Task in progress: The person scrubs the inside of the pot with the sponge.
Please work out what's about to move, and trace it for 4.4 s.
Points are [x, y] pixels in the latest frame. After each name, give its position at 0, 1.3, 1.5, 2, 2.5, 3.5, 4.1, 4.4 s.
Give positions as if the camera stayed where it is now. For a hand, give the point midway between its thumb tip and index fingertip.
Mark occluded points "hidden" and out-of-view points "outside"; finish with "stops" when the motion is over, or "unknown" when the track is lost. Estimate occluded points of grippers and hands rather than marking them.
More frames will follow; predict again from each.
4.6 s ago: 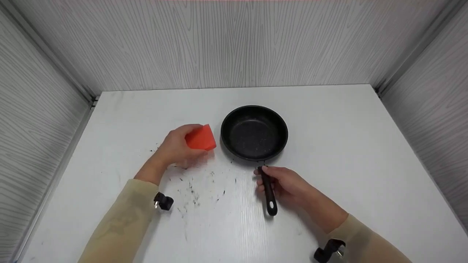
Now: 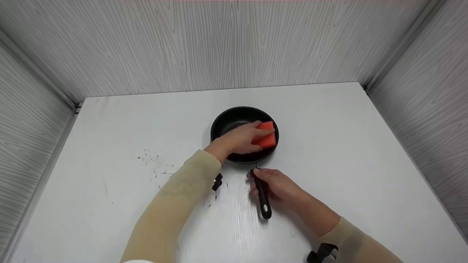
orange sponge: [263, 135] [263, 124] [260, 123] [254, 121] [244, 120] [232, 123] [226, 128] [224, 131]
left hand: [265, 135] [264, 125] [261, 124] [254, 120] [243, 116] [229, 124] [221, 130] [220, 132]

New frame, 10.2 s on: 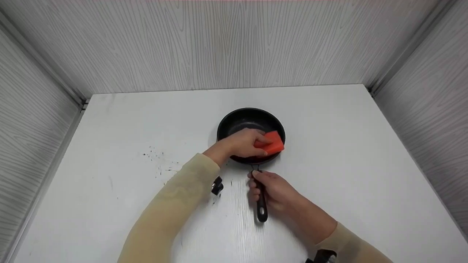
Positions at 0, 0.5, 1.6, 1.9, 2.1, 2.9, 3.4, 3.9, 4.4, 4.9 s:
orange sponge: [269, 144] [270, 139] [267, 125] [267, 124] [267, 124] [263, 120] [254, 117] [246, 117] [238, 121] [236, 129]
left hand: [266, 144] [268, 140] [266, 125] [265, 125] [264, 124] [261, 118] [252, 114] [246, 113] [236, 117] [234, 128]

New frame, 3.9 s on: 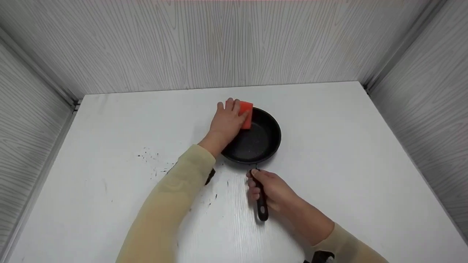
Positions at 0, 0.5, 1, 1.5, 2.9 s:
orange sponge: [241, 115] [233, 119] [231, 128] [232, 136] [243, 151]
left hand: [241, 111] [231, 115] [229, 127] [228, 135] [239, 149]

